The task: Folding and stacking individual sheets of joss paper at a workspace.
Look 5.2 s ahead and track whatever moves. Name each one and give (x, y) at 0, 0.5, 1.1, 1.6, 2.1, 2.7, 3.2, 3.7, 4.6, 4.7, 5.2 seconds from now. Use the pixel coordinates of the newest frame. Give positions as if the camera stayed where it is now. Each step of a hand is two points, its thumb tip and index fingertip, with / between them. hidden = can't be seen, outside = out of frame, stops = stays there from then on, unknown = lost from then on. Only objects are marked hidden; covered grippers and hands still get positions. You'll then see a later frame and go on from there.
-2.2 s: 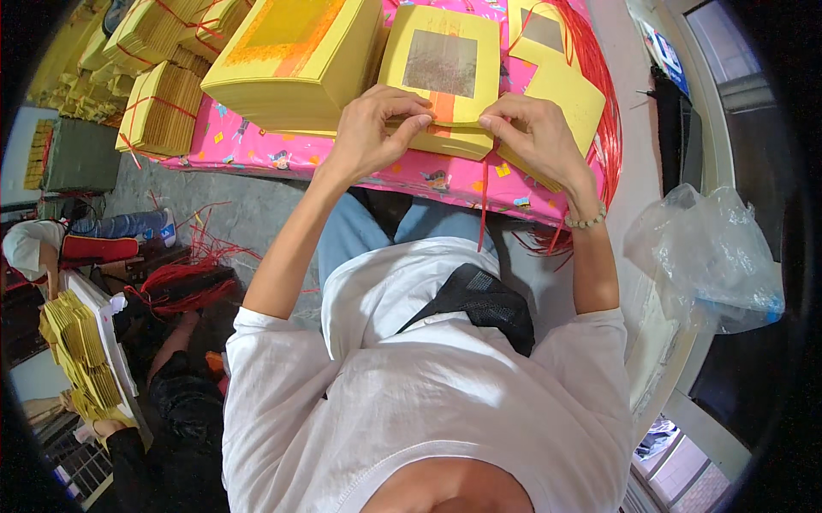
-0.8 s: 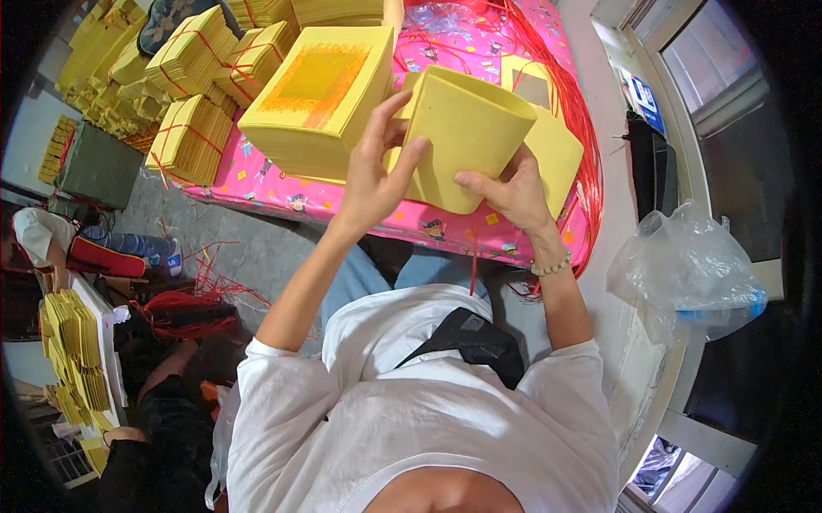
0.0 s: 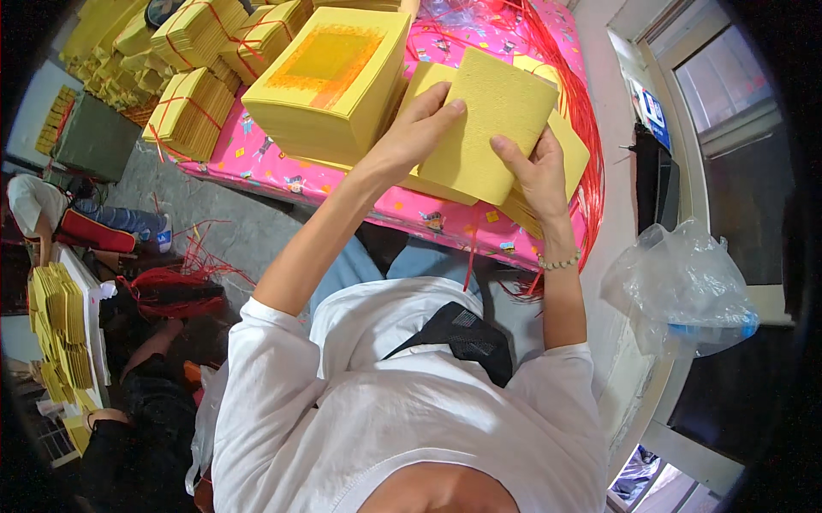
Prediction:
yellow joss paper sheaf with silver foil: (488, 126) (501, 135) (504, 150) (490, 174) (485, 189) (479, 179) (531, 160) (539, 165) (538, 173) (537, 174) (545, 172)
left hand: (465, 104)/(466, 92) (483, 128)/(484, 99) (470, 153)/(461, 133) (470, 159)/(475, 137) (467, 167)/(473, 142) (459, 165)/(463, 140) (505, 124)/(505, 110) (533, 145)/(522, 145) (528, 155)/(513, 136) (527, 155)/(514, 130) (528, 149)/(535, 122)
right hand: (496, 139)/(507, 109) (500, 153)/(516, 122) (496, 176)/(517, 140) (527, 160)/(516, 146) (536, 165)/(522, 167) (491, 215)/(480, 215) (542, 199)/(534, 190) (556, 180)/(564, 184) (553, 181)/(582, 175) (542, 183)/(574, 161) (545, 182)/(571, 158)

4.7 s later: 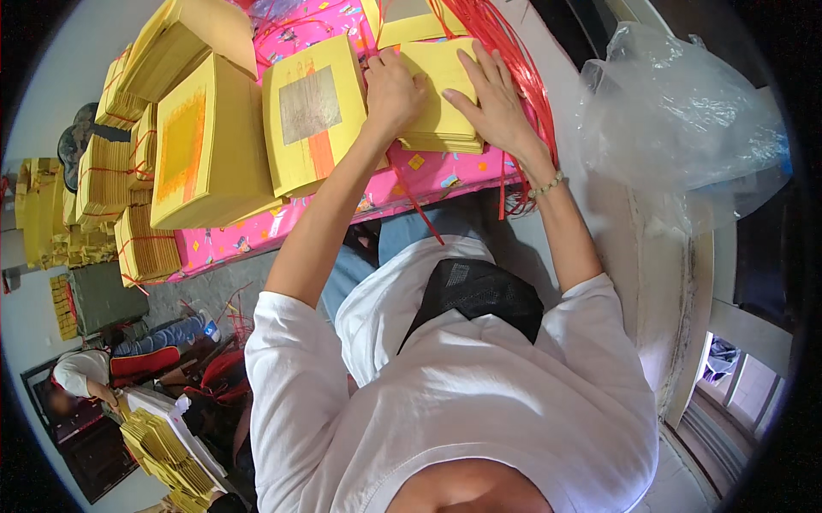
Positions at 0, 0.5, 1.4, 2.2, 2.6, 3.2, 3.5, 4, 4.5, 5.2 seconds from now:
yellow joss paper sheaf with silver foil: (439, 88) (436, 85) (387, 76) stops
yellow joss paper sheaf with silver foil: (311, 109) (311, 109) (313, 108) (314, 108) (313, 108) (314, 108) (313, 108) (312, 107) (302, 92) (296, 97)
left hand: (422, 76)/(394, 61) (404, 75)/(391, 44) (328, 177)/(317, 152) (327, 175)/(317, 156) (325, 174)/(318, 156) (324, 173)/(317, 156) (323, 172)/(316, 156) (335, 163)/(314, 139) (275, 154)/(270, 123) (268, 166)/(253, 154)
right hand: (450, 94)/(469, 50) (452, 91)/(466, 48) (368, 150)/(359, 128) (372, 153)/(361, 129) (362, 148)/(371, 136) (361, 139)/(368, 128) (355, 143)/(368, 133) (350, 135)/(364, 125) (329, 84)/(334, 41) (337, 29)/(344, 10)

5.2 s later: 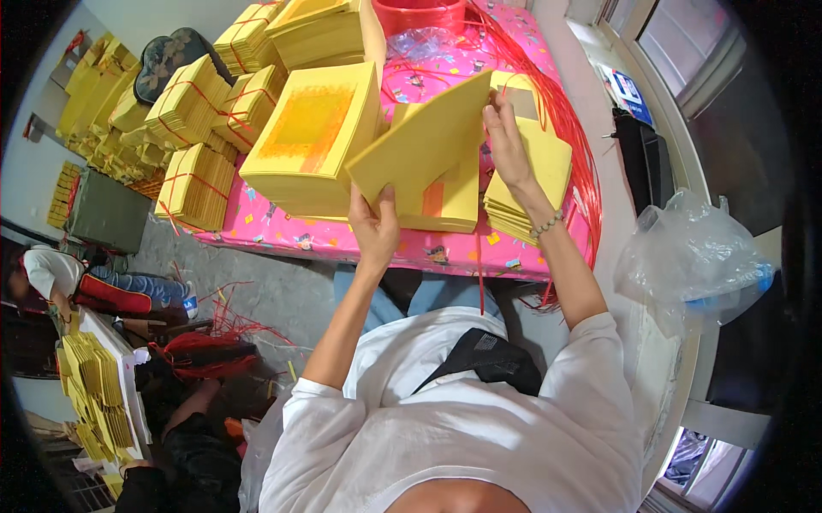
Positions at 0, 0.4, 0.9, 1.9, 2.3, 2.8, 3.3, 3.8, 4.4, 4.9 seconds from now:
yellow joss paper sheaf with silver foil: (421, 139) (436, 152) (462, 171) (465, 154) (463, 154) (474, 163) (473, 161) (477, 167) (484, 176) (491, 161)
left hand: (386, 183)/(378, 167) (397, 187)/(394, 170) (445, 195)/(433, 156) (456, 151)/(453, 131) (448, 151)/(440, 120) (459, 152)/(453, 126) (462, 144)/(461, 139) (465, 152)/(463, 136) (473, 160)/(471, 140) (477, 145)/(475, 128)
right hand: (491, 106)/(492, 91) (500, 104)/(487, 90) (480, 137)/(444, 131) (474, 140)/(471, 126) (476, 149)/(478, 126) (488, 150)/(487, 133) (490, 135)/(477, 134) (508, 129)/(495, 130) (507, 151)/(504, 141) (511, 168)/(507, 164)

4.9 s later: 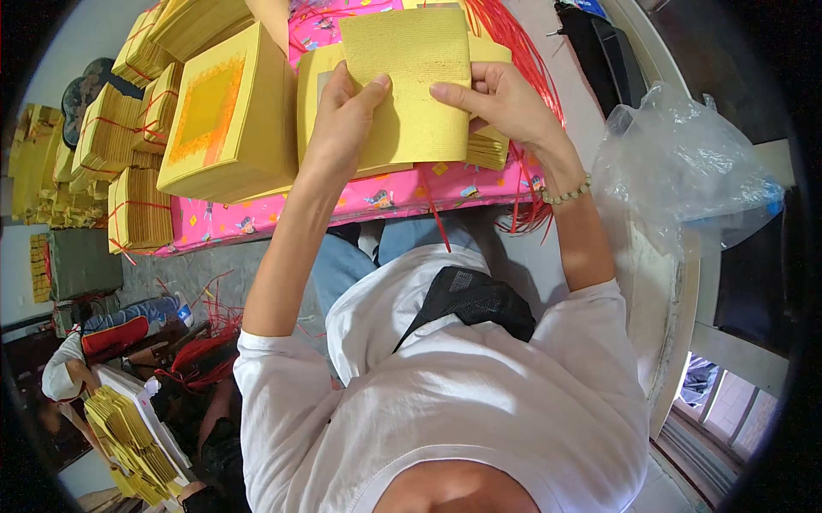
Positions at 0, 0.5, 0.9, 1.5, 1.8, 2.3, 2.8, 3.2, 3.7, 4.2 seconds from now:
yellow joss paper sheaf with silver foil: (408, 87) (398, 71) (440, 100) (468, 91) (471, 102) (473, 100) (468, 105) (460, 90) (456, 76) (456, 76)
yellow joss paper sheaf with silver foil: (319, 90) (319, 90) (319, 90) (319, 90) (319, 90) (319, 90) (319, 90) (345, 104) (337, 106) (338, 105)
left hand: (387, 74)/(384, 56) (381, 66)/(376, 48) (416, 82)/(410, 65) (460, 74)/(444, 71) (461, 87)/(439, 79) (467, 90)/(442, 78) (397, 136)/(393, 106) (362, 165)/(360, 142) (362, 153)/(361, 145) (361, 150)/(360, 146)
right hand: (433, 90)/(432, 86) (444, 114)/(436, 102) (475, 55)/(465, 55) (500, 57)/(513, 59) (497, 70)/(512, 69) (480, 93)/(489, 66) (483, 94)/(490, 67) (476, 73)/(486, 48) (404, 150)/(405, 131) (403, 146)/(409, 136)

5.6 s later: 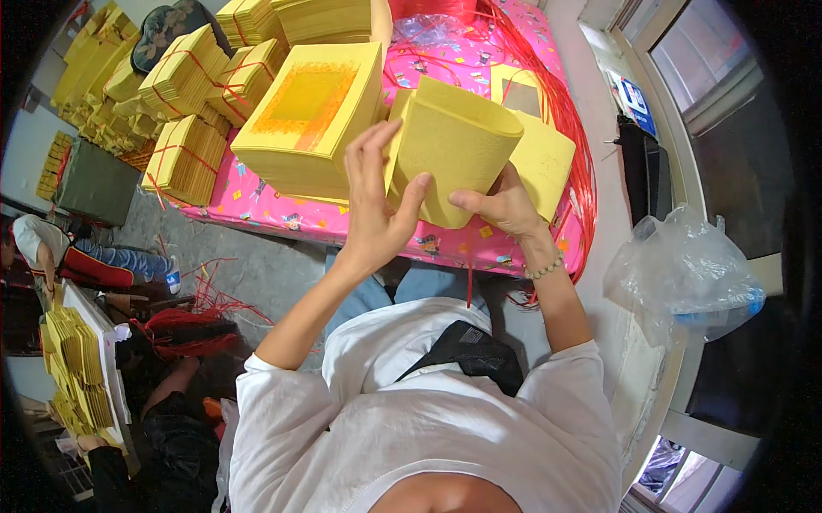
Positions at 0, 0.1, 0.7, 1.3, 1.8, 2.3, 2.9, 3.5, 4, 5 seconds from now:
yellow joss paper sheaf with silver foil: (452, 151) (452, 154) (454, 149) (448, 142) (453, 143) (461, 142) (481, 175) (507, 155) (531, 135) (523, 177)
left hand: (423, 174)/(400, 128) (429, 166)/(399, 118) (446, 140)/(448, 132) (431, 154)/(426, 125) (443, 142)/(441, 125) (449, 129)/(446, 118) (464, 163)/(463, 132) (495, 132)/(494, 114) (519, 113)/(517, 104) (522, 163)/(507, 153)
right hand: (451, 200)/(453, 143) (453, 191)/(456, 143) (467, 154)/(463, 137) (453, 168)/(463, 131) (466, 136)/(470, 118) (475, 135)/(472, 120) (523, 147)/(513, 140) (546, 157)/(535, 164) (550, 169)/(547, 167) (533, 180)/(551, 154)

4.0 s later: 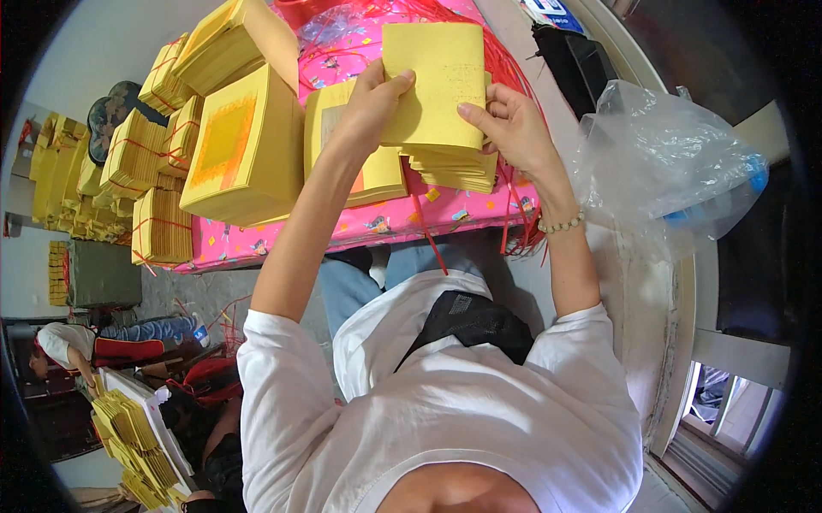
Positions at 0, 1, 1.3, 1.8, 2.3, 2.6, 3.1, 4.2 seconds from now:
yellow joss paper sheaf with silver foil: (433, 85) (459, 127) (464, 127) (470, 124) (438, 110) stops
left hand: (410, 69)/(410, 62) (452, 114)/(437, 111) (457, 115)/(438, 109) (408, 148)/(394, 114) (225, 198)/(206, 178) (228, 194)/(222, 179) (225, 191)/(226, 182) (224, 188)/(224, 181)
right hand: (459, 109)/(463, 108) (465, 127)/(476, 94) (472, 133)/(482, 102) (478, 122)/(489, 89) (315, 136)/(306, 109) (259, 187)/(257, 162) (252, 173)/(263, 166) (251, 181)/(259, 164)

